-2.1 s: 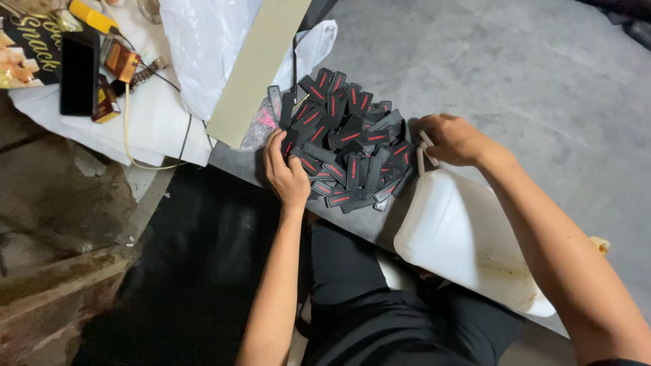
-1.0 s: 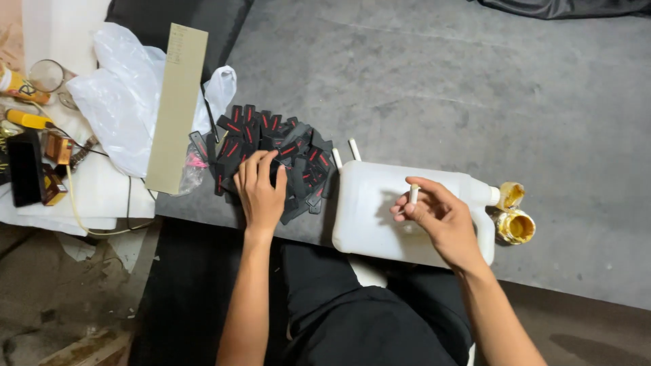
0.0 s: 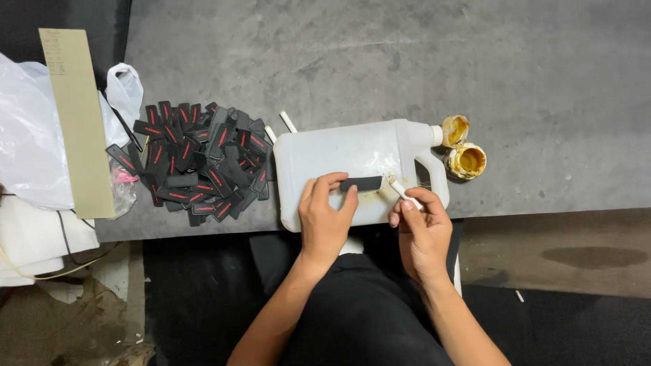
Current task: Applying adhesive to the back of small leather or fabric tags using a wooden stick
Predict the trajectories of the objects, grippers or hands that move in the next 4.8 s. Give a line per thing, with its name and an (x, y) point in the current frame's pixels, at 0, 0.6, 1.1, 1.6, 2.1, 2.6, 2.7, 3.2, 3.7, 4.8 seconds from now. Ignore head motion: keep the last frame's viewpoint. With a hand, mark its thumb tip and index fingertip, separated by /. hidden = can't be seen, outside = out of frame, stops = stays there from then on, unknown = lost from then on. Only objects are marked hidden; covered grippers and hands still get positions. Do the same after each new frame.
white applicator stick: (405, 195) (438, 195) (486, 165) (481, 159) (492, 171) outside (631, 191) (381, 185) (377, 183) (425, 177)
left hand: (351, 187)/(343, 175) (367, 194)/(357, 175) (364, 198)/(361, 184) (358, 194)/(358, 178) (357, 195)/(356, 182) (365, 198)/(361, 184) (365, 199)/(359, 182) (355, 197)/(351, 189) (350, 197)/(346, 190) (348, 196)/(343, 193)
right hand: (407, 203)/(409, 193) (442, 195)/(446, 191) (486, 165)/(490, 161) (497, 155)/(495, 155) (500, 176)/(496, 169) outside outside (389, 191)/(384, 187) (384, 189)/(380, 185) (441, 179)/(436, 176)

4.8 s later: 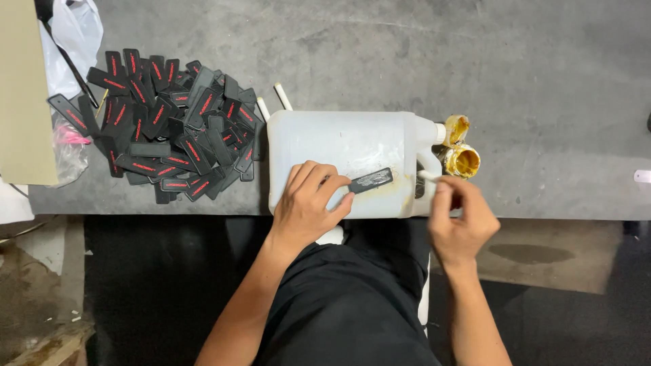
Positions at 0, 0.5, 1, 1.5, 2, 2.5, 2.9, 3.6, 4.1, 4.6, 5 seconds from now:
white applicator stick: (429, 177) (472, 160) (550, 165) outside (413, 184) (365, 194) (372, 188) (360, 198) (373, 185) (360, 187) (365, 184)
left hand: (350, 189)/(346, 185) (353, 191)/(350, 184) (352, 191)/(350, 184) (353, 193)/(353, 185) (355, 191)/(352, 181) (344, 185)/(351, 174) (325, 176)/(343, 169) (345, 193)/(347, 183) (323, 186)/(344, 176) (315, 187)/(340, 175) (314, 186)/(340, 174)
right hand: (446, 181)/(442, 177) (472, 157)/(478, 157) (573, 159)/(558, 168) outside (427, 185)/(429, 180) (366, 204)/(365, 202) (376, 198)/(376, 198) (366, 205)/(365, 205) (374, 193)/(372, 192) (369, 190)/(366, 191) (369, 188)/(365, 189)

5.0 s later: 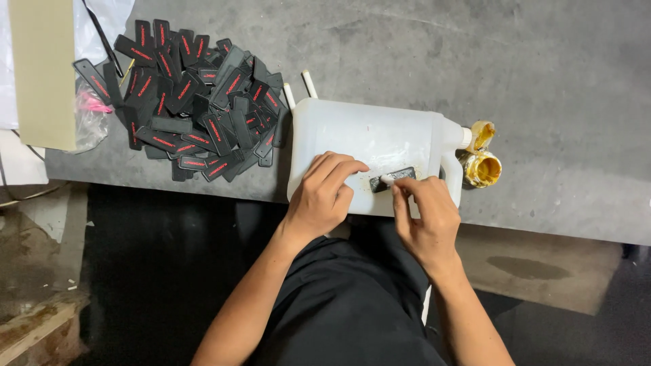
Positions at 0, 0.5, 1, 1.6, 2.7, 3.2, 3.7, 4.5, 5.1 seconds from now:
white applicator stick: (389, 181) (386, 189) (407, 189) (402, 187) (406, 175) (406, 179) (421, 173) (422, 172) (419, 186)
left hand: (337, 178)/(366, 168) (337, 179)/(366, 170) (344, 177)/(369, 171) (374, 189)/(375, 176) stops
right hand: (393, 186)/(389, 186) (393, 193)/(389, 195) (414, 197)/(410, 196) (408, 193)/(405, 193) (413, 181)/(411, 181) (413, 183)/(411, 182) (429, 176)/(426, 176) (432, 176)/(428, 175) (428, 191)/(424, 192)

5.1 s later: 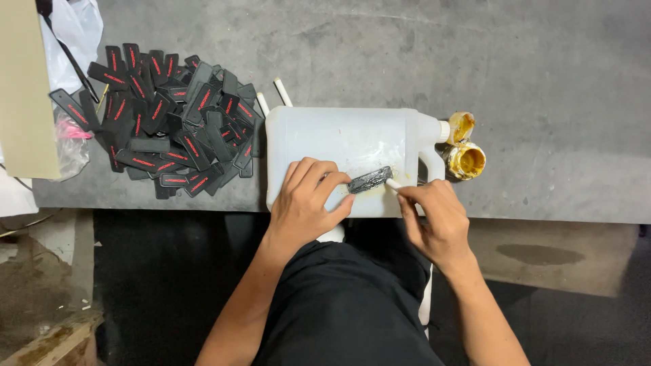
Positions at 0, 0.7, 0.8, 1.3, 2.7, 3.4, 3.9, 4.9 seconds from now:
white applicator stick: (395, 185) (389, 180) (366, 191) (383, 178) (358, 190) (365, 196) (375, 193) (431, 197)
left hand: (350, 190)/(347, 181) (341, 191)/(346, 177) (335, 190)/(344, 175) (322, 191)/(340, 174) (318, 191)/(340, 174) (318, 190)/(341, 174) (319, 190)/(341, 174) (354, 194)/(351, 185)
right hand: (404, 190)/(400, 191) (391, 191)/(389, 190) (372, 199)/(370, 199) (388, 188)/(384, 186) (369, 196)/(366, 195) (378, 201)/(375, 200) (377, 203)/(374, 202) (444, 204)/(445, 203)

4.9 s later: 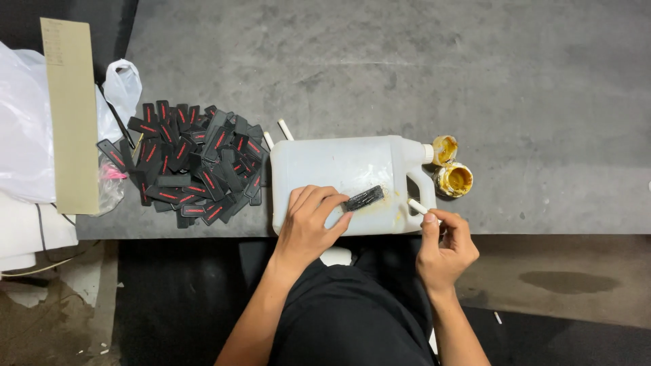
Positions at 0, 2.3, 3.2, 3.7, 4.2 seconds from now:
white applicator stick: (420, 208) (374, 141) (404, 217) (407, 220) (418, 222)
black rectangular tag: (362, 198) (187, 4) stops
black rectangular tag: hidden hidden hidden (288, 162) (342, 162)
left hand: (350, 209)/(346, 201) (181, 24)/(176, 22) (220, 142)/(217, 135) (289, 162)/(285, 152) (347, 170)/(348, 161)
right hand: (432, 213)/(433, 213) (384, 141)/(388, 139) (418, 220)/(420, 216) (419, 223)/(421, 221) (430, 225)/(432, 223)

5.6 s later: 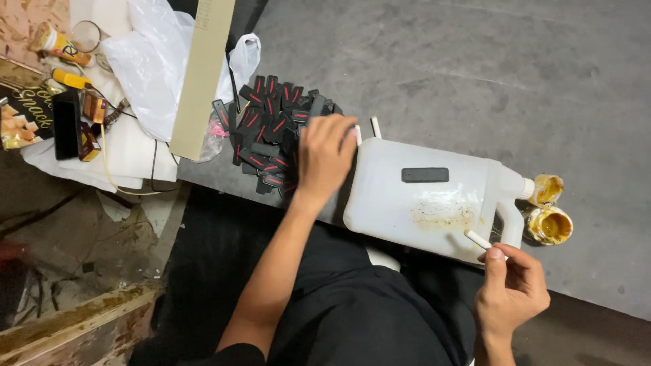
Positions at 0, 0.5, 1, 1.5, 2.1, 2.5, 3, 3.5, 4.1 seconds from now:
white applicator stick: (482, 242) (472, 235) (478, 233) (484, 239) (510, 252) (573, 241) (571, 226) outside (464, 222)
black rectangular tag: hidden hidden hidden (438, 181) (443, 210) (449, 213) stops
left hand: (355, 132)/(355, 123) (329, 101)/(328, 110) (341, 99)/(329, 102) (431, 180)/(434, 157) (442, 228)/(446, 194) (438, 223)/(441, 211) (433, 217)/(434, 206) (432, 220)/(437, 204) (425, 217)/(424, 207)
right hand: (498, 247)/(500, 247) (488, 240)/(489, 240) (492, 240)/(494, 240) (500, 247)/(502, 246) (524, 260)/(528, 259) (574, 244)/(585, 242) (593, 230)/(591, 238) outside (470, 224)/(475, 222)

